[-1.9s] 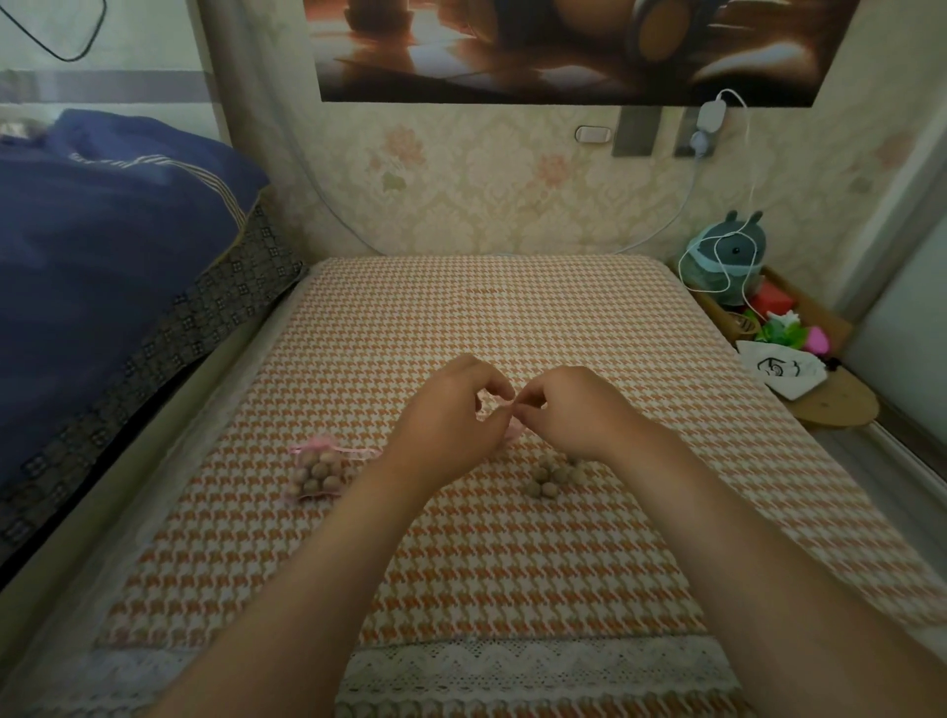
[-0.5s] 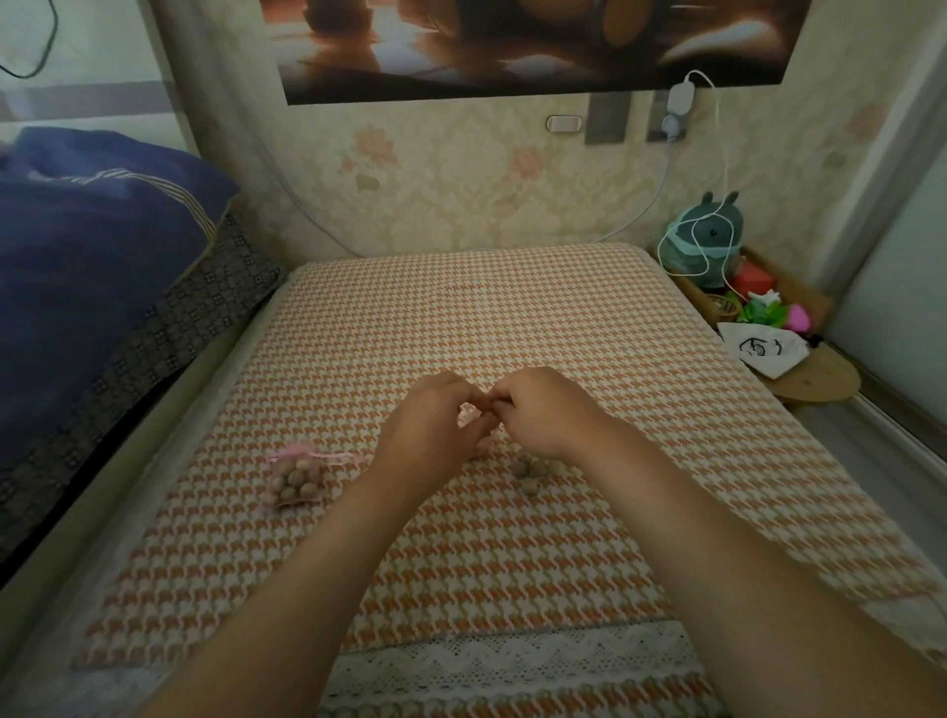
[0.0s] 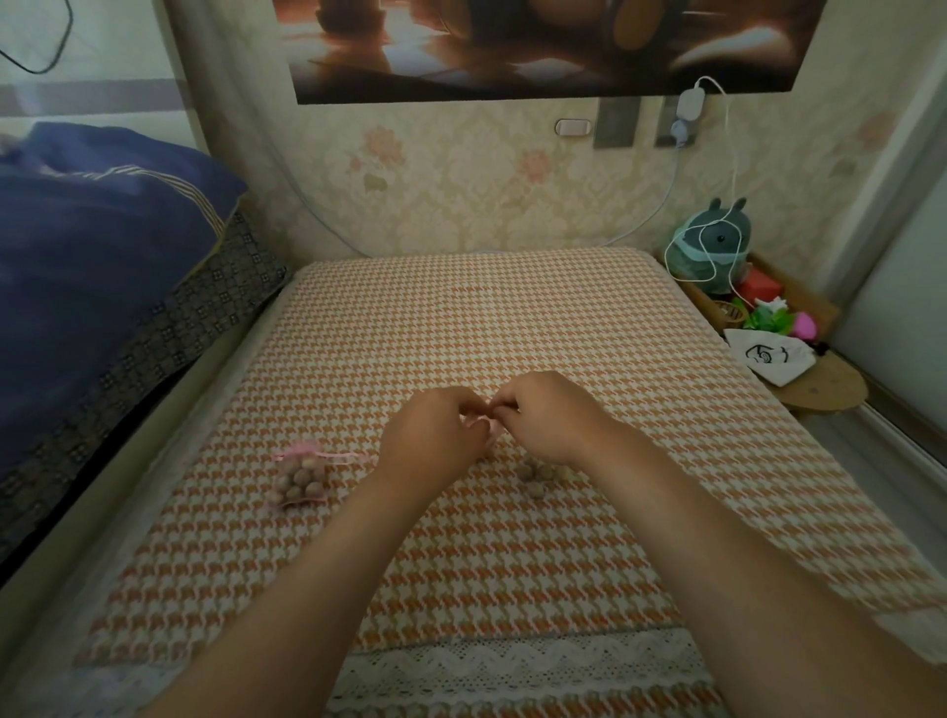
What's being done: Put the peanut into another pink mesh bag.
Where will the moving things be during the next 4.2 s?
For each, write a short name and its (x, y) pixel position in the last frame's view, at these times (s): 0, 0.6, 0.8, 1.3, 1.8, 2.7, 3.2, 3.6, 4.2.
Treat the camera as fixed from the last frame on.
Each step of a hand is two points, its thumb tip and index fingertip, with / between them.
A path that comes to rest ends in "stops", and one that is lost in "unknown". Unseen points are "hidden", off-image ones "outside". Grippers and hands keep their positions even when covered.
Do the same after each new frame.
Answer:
pink mesh drawstring bag: (487, 434) (497, 432) (497, 434) (497, 433) (507, 440) (474, 447) (468, 456) (466, 454) (474, 450)
left hand: (484, 411)/(487, 400) (540, 498)/(555, 478) (535, 493)/(554, 478) (517, 443)/(505, 437) (504, 409)/(502, 402) (445, 412)/(472, 415) (464, 434)/(472, 415) (457, 430)/(473, 421) (464, 411)/(472, 414)
right hand: (496, 401)/(485, 418) (501, 404)/(490, 414) (505, 409)/(489, 420) (501, 414)/(486, 420) (509, 432)/(486, 431) (510, 465)/(497, 461) (456, 419)/(454, 407) (466, 418)/(454, 419) (519, 435)/(509, 431)

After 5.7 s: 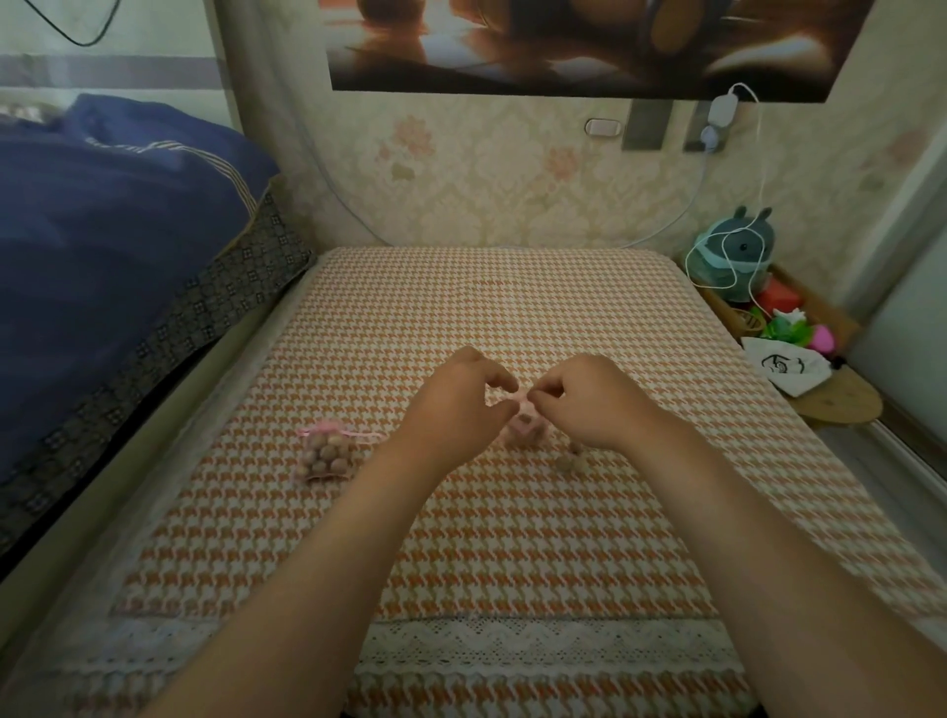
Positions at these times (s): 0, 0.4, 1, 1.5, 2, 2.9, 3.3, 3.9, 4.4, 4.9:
pink mesh drawstring bag: (524, 425) (541, 415) (541, 402) (541, 423) (539, 425) (535, 428) (535, 427) (540, 413) (537, 409) (542, 423)
left hand: (517, 399)/(515, 382) (569, 467)/(583, 452) (570, 440)/(564, 435) (543, 398)/(532, 394) (506, 399)/(526, 403) (524, 407)/(535, 387) (527, 402)/(539, 387) (579, 467)/(596, 449) (589, 474)/(591, 461) (547, 390)/(542, 385)
right hand: (536, 392)/(529, 413) (564, 393)/(551, 409) (557, 391)/(534, 396) (552, 394)/(527, 405) (562, 393)/(547, 390) (523, 394)/(521, 386) (529, 391)/(522, 398) (555, 388)/(538, 393) (559, 389)/(541, 394) (552, 394)/(536, 404)

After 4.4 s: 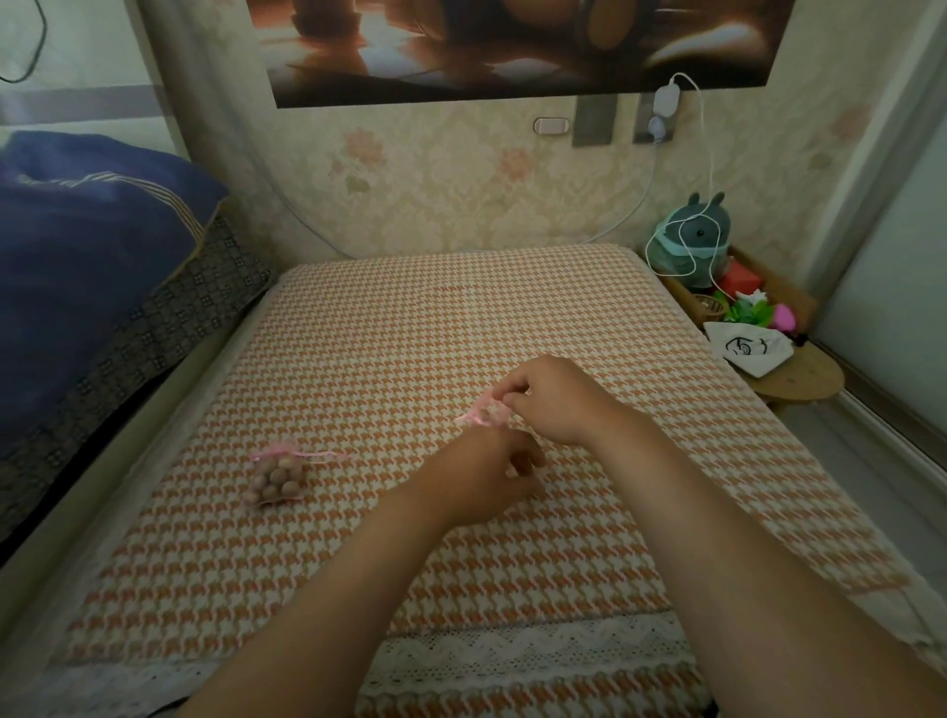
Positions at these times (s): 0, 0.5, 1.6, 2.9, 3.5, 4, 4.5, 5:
pink mesh drawstring bag: (487, 415) (491, 428) (466, 441) (449, 447) (433, 426) (435, 432) (433, 432) (444, 476)
left hand: (539, 476)/(543, 463) (492, 394)/(489, 390) (473, 447)/(462, 420) (396, 408)/(401, 417) (377, 396)/(392, 405) (371, 402)/(397, 408) (396, 402)/(405, 414) (428, 413)/(436, 432)
right hand: (506, 393)/(490, 399) (499, 398)/(485, 409) (474, 428)/(458, 413) (492, 425)/(493, 436) (491, 413)/(489, 428) (503, 407)/(498, 420) (494, 381)/(479, 391) (452, 416)/(454, 436)

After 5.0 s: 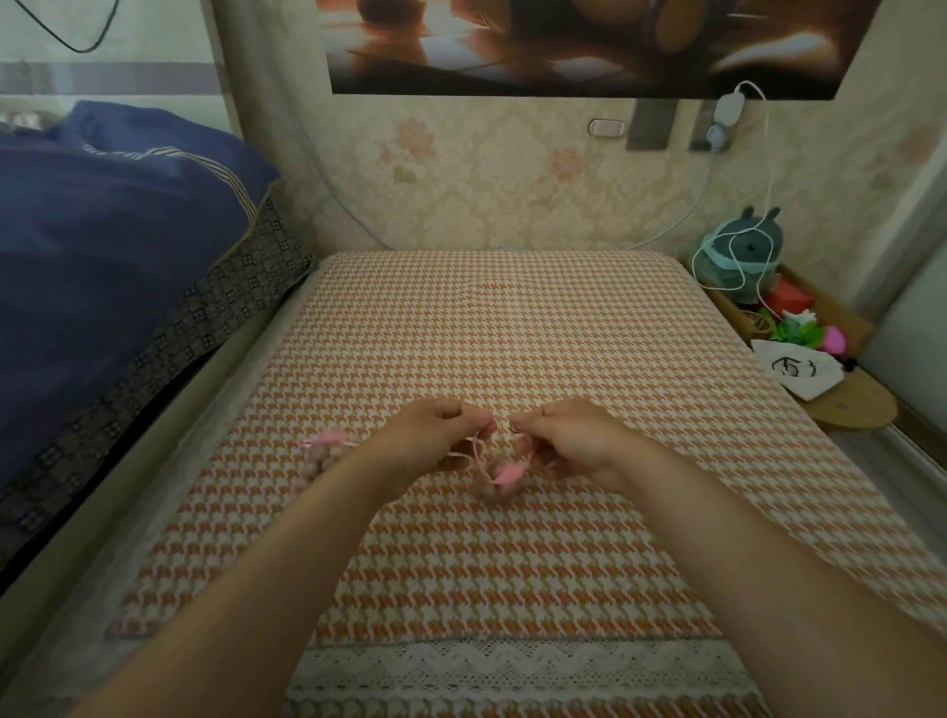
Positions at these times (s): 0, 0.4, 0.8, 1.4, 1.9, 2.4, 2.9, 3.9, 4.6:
pink mesh drawstring bag: (500, 478) (507, 486) (503, 485) (504, 489) (501, 451) (473, 448) (445, 454) (462, 457) (462, 464)
left hand: (488, 413)/(495, 433) (509, 422)/(515, 438) (505, 421)/(512, 437) (500, 421)/(510, 440) (519, 469)/(496, 440) (474, 424)/(453, 422) (418, 440)/(421, 438) (445, 429)/(456, 425) (471, 432)/(457, 403)
right hand: (509, 418)/(510, 438) (508, 423)/(498, 432) (513, 418)/(496, 419) (487, 441)/(494, 451) (506, 431)/(499, 440) (485, 425)/(483, 433) (449, 446)/(444, 445) (467, 440)/(453, 440) (463, 432)/(460, 432)

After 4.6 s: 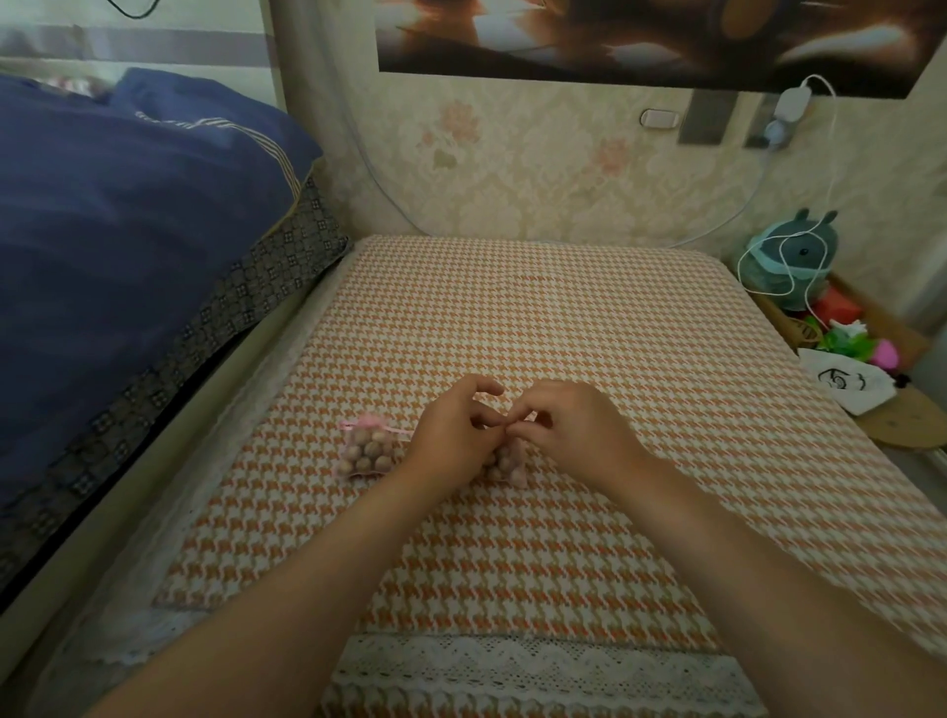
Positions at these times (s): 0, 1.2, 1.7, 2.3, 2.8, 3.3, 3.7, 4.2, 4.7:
pink mesh drawstring bag: (506, 457) (524, 464) (531, 469) (536, 477) (546, 480) (537, 491) (541, 492) (595, 476) (531, 481)
pink mesh drawstring bag: (367, 449) (367, 449) (367, 449) (367, 449) (367, 449) (367, 449) (367, 449) (367, 449) (392, 415)
left hand: (517, 425)/(504, 395) (504, 432)/(496, 419) (506, 441)/(513, 441) (507, 448)/(502, 456) (492, 443)/(491, 454) (485, 446)/(484, 456) (504, 452)/(489, 452) (558, 451)/(536, 456) (398, 405)/(386, 393)
right hand: (509, 425)/(506, 424) (511, 430)/(500, 435) (525, 431)/(516, 449) (528, 463)/(526, 457) (553, 457)/(541, 455) (550, 480)/(547, 482) (549, 475)/(546, 482) (560, 448)/(554, 454) (455, 417)/(447, 409)

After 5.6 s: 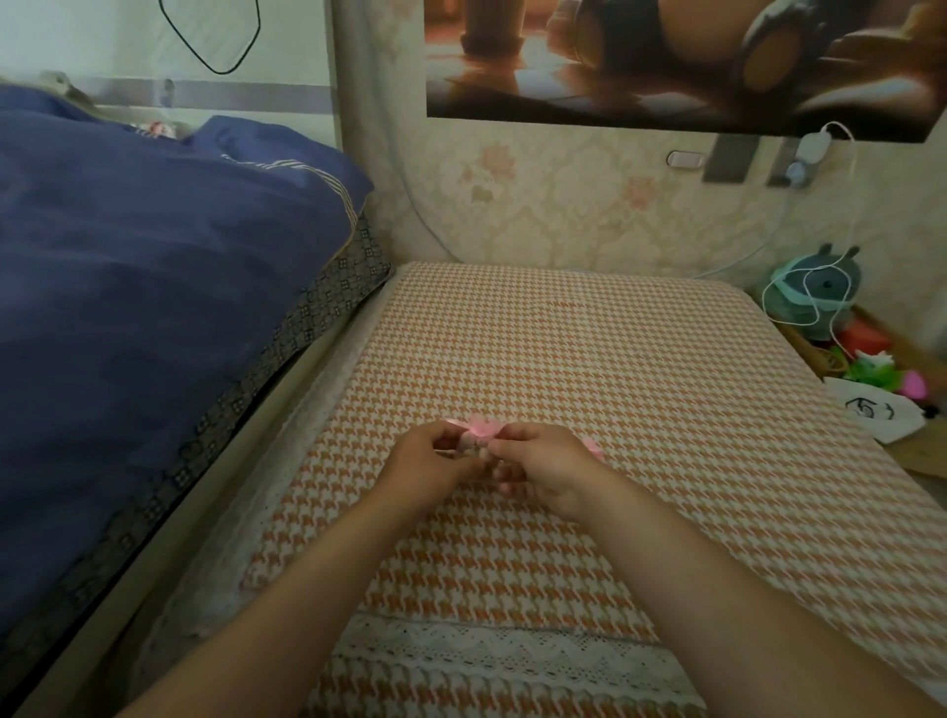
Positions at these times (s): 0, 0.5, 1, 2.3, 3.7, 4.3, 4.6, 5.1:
pink mesh drawstring bag: (476, 440) (484, 450) (483, 472) (485, 480) hidden (491, 479) stops
left hand: (491, 461)/(484, 444) (480, 426)/(486, 444) (483, 428)/(487, 443) (459, 430)/(464, 434) (498, 459)/(499, 457) (486, 450)/(490, 441) (485, 444)/(491, 436) (494, 441)/(485, 412)
right hand: (489, 451)/(480, 446) (503, 423)/(490, 433) (484, 426)/(481, 426) (485, 448)/(480, 446) (489, 442)/(492, 448) (504, 453)/(493, 466) (499, 452)/(528, 468) (490, 444)/(485, 444)

